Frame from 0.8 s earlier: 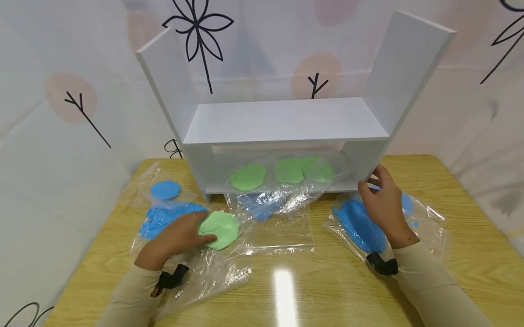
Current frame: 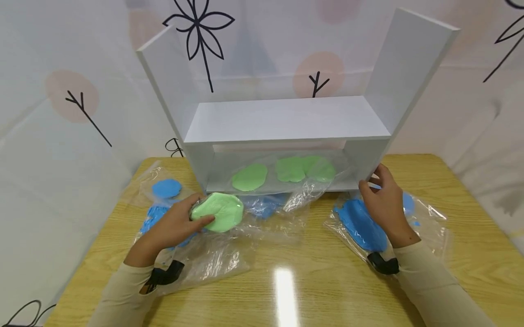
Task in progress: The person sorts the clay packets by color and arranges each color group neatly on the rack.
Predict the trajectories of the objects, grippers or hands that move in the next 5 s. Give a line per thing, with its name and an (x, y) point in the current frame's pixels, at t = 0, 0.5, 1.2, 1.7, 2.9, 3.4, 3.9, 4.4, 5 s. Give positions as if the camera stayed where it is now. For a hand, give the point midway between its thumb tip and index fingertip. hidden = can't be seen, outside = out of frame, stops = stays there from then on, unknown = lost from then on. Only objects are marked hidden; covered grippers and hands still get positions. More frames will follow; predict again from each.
round green clay packet: (218, 212) (220, 200) (235, 175) (230, 164) (234, 169) stops
left hand: (221, 211) (221, 195) (232, 177) (230, 173) (234, 181) (236, 184) (227, 194) (207, 193) (191, 190)

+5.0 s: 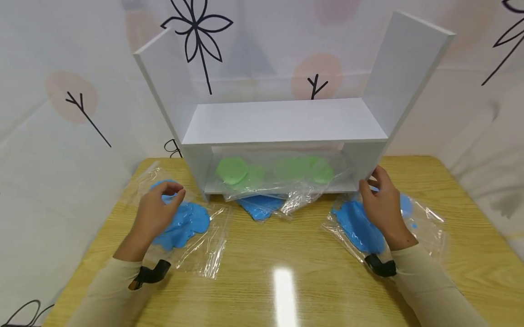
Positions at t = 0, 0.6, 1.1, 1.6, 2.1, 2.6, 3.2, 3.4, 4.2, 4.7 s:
small round blue clay packet: (165, 190) (165, 190) (166, 189) (167, 189) (165, 190) (165, 189) (165, 191) (165, 191) (163, 188) (154, 179)
left hand: (190, 191) (181, 185) (177, 182) (172, 182) (166, 184) (163, 186) (164, 189) (165, 190) (163, 188) (156, 180)

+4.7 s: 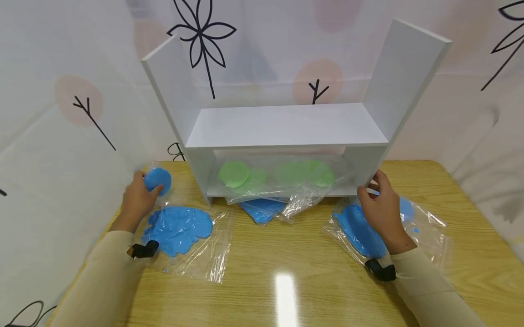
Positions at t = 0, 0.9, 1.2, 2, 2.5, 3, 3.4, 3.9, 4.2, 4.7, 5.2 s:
small round blue clay packet: (157, 182) (151, 184) (161, 186) (191, 160) (204, 145) (216, 129) (217, 122) stops
left hand: (159, 182) (152, 185) (159, 188) (191, 159) (203, 145) (215, 131) (213, 121) (219, 123) (227, 131) (226, 135) (233, 135)

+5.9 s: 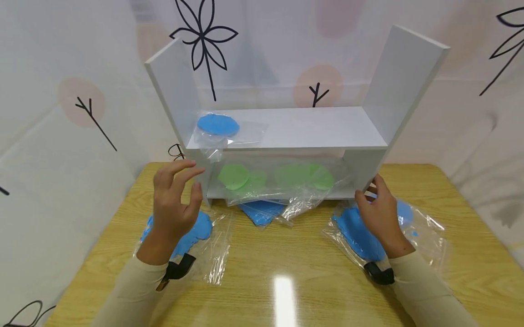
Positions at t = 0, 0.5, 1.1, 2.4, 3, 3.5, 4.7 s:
large ragged blue clay packet: (187, 235) (187, 235) (187, 235) (177, 232) (180, 236) (188, 242) (201, 249)
left hand: (207, 175) (195, 194) (196, 208) (183, 221) (188, 228) (193, 230) (209, 233)

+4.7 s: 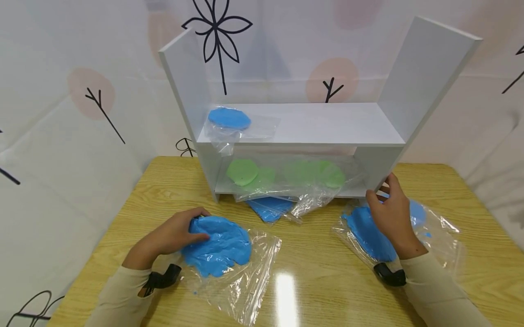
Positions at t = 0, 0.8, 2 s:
large ragged blue clay packet: (217, 244) (228, 251) (255, 179)
left hand: (217, 229) (230, 230) (237, 156)

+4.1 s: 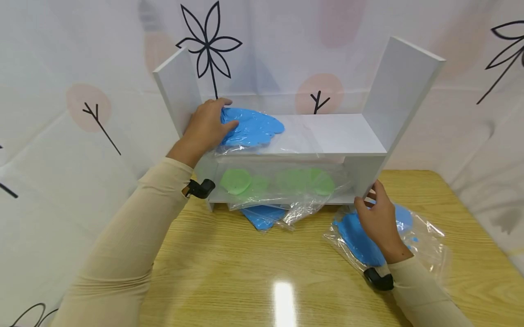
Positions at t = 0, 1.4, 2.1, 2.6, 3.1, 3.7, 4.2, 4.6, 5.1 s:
left hand: (242, 111) (223, 177) (256, 220) (270, 235) (268, 238) (267, 238) (268, 233) (268, 238) (270, 247)

